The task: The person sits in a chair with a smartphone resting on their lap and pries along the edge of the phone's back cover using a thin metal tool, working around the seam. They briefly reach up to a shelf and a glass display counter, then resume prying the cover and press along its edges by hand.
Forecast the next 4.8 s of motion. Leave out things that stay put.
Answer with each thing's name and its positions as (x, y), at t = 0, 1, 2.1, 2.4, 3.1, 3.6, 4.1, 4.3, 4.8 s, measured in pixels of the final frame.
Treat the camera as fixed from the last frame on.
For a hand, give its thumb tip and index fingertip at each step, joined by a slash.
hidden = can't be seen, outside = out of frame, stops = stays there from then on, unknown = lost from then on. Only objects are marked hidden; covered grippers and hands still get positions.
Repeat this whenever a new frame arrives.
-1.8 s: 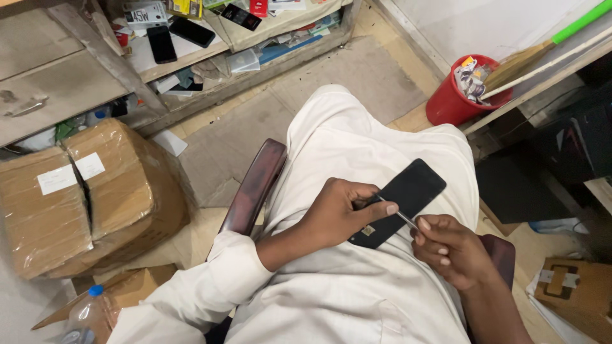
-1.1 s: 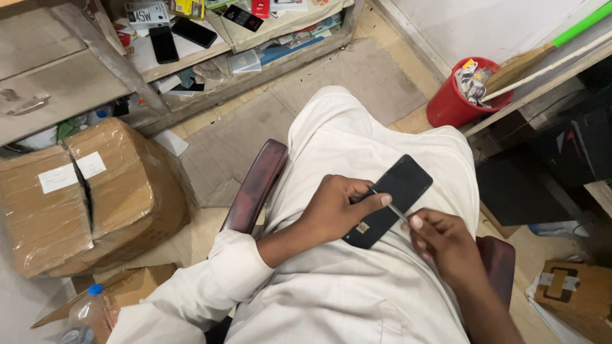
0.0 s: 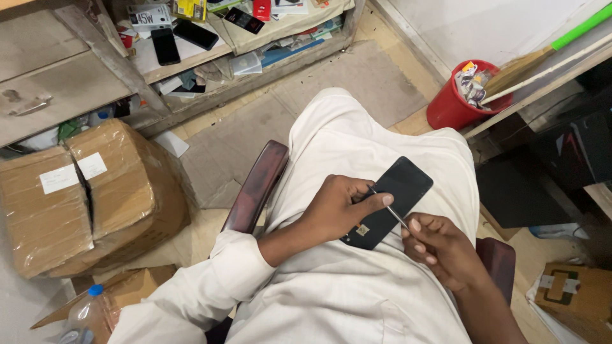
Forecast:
thin metal pry tool: (394, 213) (394, 213) (403, 212) (399, 209) (402, 206) (406, 198) (408, 202) (407, 201) (406, 191)
left hand: (390, 198)/(378, 211) (391, 199)/(379, 215) (391, 199)/(374, 217) (391, 197)/(388, 207) (392, 194)/(379, 213) (399, 188)/(371, 208) (405, 195)/(377, 212) (406, 196)/(384, 212) (400, 193)/(380, 210)
right hand: (407, 219)/(400, 229) (410, 225)/(408, 230) (406, 222)/(410, 217) (410, 219)/(409, 224) (412, 218)/(420, 216) (422, 205)/(422, 210) (424, 204)/(418, 220) (421, 208)/(422, 216) (426, 197)/(425, 198)

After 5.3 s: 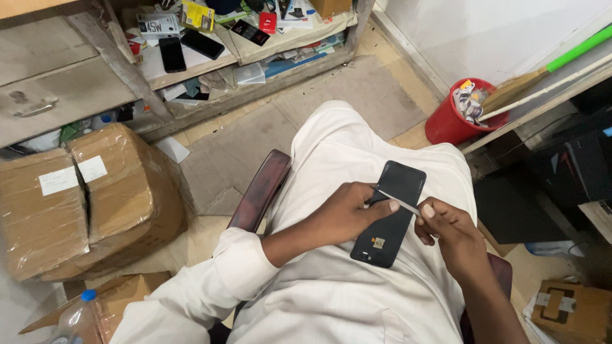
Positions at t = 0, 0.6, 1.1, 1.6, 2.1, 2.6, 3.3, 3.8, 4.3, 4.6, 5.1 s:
black smartphone: (388, 214) (395, 198) (384, 200) (379, 211) (381, 214) (375, 214) (374, 213) (372, 212) (371, 214) (371, 214) (371, 208)
thin metal pry tool: (404, 204) (401, 197) (396, 199) (397, 202) (398, 211) (396, 209) (392, 203) (399, 189) (394, 197) (394, 203) (391, 204)
left hand: (395, 207)/(392, 212) (389, 186)/(393, 203) (386, 181)/(373, 204) (386, 184)/(375, 209) (392, 193)/(379, 213) (390, 196)/(374, 215) (391, 197)/(363, 213) (390, 197)/(364, 210) (390, 198)/(366, 210) (390, 200)/(368, 212) (390, 192)/(373, 208)
right hand: (427, 206)/(420, 226) (421, 200)/(415, 224) (408, 218)/(415, 216) (411, 216)/(410, 217) (412, 213)/(403, 227) (409, 221)/(408, 228) (403, 221)/(405, 222) (408, 205)/(416, 205) (402, 217)/(402, 219) (404, 216)/(403, 221) (399, 225)/(405, 223)

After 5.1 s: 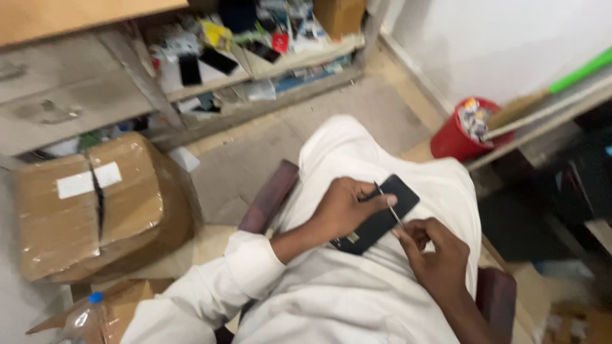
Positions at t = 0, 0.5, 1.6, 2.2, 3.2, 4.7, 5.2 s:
left hand: (393, 200)/(376, 215) (392, 201)/(382, 212) (389, 195)/(379, 212) (391, 199)/(377, 215) (387, 202)/(394, 192) (376, 187)/(367, 205) (371, 191)/(376, 201)
right hand: (401, 233)/(408, 231) (404, 224)/(400, 233) (413, 223)/(413, 222) (411, 224)/(414, 228) (415, 220)/(408, 227) (410, 226)/(412, 225) (411, 225)/(405, 236)

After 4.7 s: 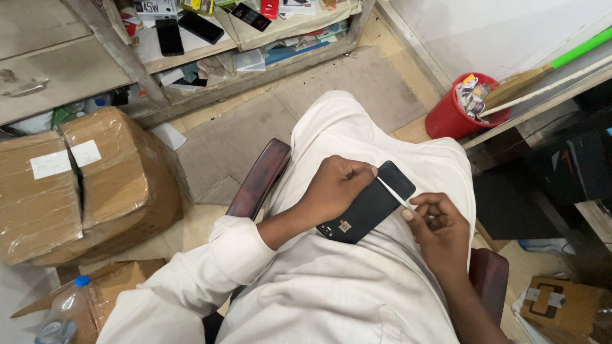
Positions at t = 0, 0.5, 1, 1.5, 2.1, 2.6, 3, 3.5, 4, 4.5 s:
black smartphone: (367, 204) (368, 203) (370, 202) (371, 202) (376, 200) (379, 199) (383, 199) (385, 202) stops
thin metal pry tool: (397, 196) (393, 201) (395, 197) (393, 200) (425, 184) (422, 198) (400, 187) (399, 189) stops
left hand: (374, 172)/(364, 190) (369, 176)/(374, 186) (376, 170)/(371, 193) (374, 168)/(380, 177) (374, 185)/(384, 171) (377, 184)/(384, 176) (381, 183)/(391, 177) (386, 187)/(395, 182) stops
right hand: (408, 211)/(410, 210) (409, 210)/(402, 222) (410, 210)/(407, 215) (408, 208)/(400, 228) (438, 204)/(421, 202) (424, 208)/(416, 199) (414, 207)/(407, 186) (410, 203)/(405, 189) (405, 203)/(405, 189) (401, 205)/(402, 188)

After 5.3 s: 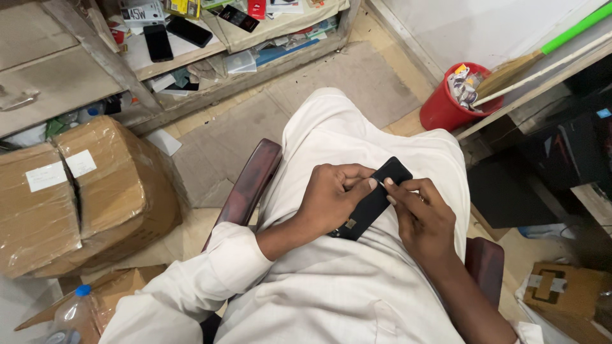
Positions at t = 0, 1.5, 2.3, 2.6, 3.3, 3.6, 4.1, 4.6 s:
black smartphone: (370, 200) (376, 200) (369, 202) (367, 197) (369, 62) (363, 54) (334, 18) (321, 20)
thin metal pry tool: (384, 187) (391, 189) (389, 191) (387, 181) (386, 44) (383, 36) outside (335, 0)
left hand: (373, 182)/(380, 181) (378, 182)/(387, 177) (377, 183)/(384, 185) (376, 175)/(377, 178) (362, 36)/(363, 44) (357, 31)/(357, 37) (324, 3)/(329, 8) (312, 3)/(316, 10)
right hand: (392, 198)/(387, 179) (395, 198)/(396, 184) (392, 201)/(393, 189) (392, 192)/(389, 176) outside outside outside outside

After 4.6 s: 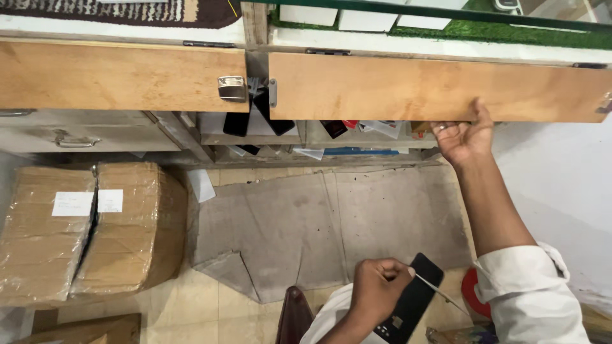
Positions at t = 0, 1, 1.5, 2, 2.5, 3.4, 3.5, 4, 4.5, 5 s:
black smartphone: (411, 300) (402, 296) (406, 296) (412, 282) (413, 282) (418, 284) (418, 284) (416, 285) (399, 295) (405, 306)
thin metal pry tool: (440, 291) (432, 292) (433, 294) (429, 288) (428, 288) (436, 292) (436, 292) (435, 291) (427, 286) (435, 296)
red smartphone: hidden hidden outside outside outside outside outside outside (502, 87) (515, 206)
left hand: (411, 270)/(412, 275) (402, 267)/(402, 273) (404, 269)/(404, 275) (403, 268)/(404, 273) (404, 270)/(404, 275) (408, 271)/(409, 275) (408, 271)/(409, 276) (407, 270)/(407, 276) (399, 264)/(400, 270) (408, 273)/(406, 281)
right hand: (482, 97)/(454, 97) outside outside outside outside outside outside outside (510, 112)/(511, 103) (542, 229)/(566, 227)

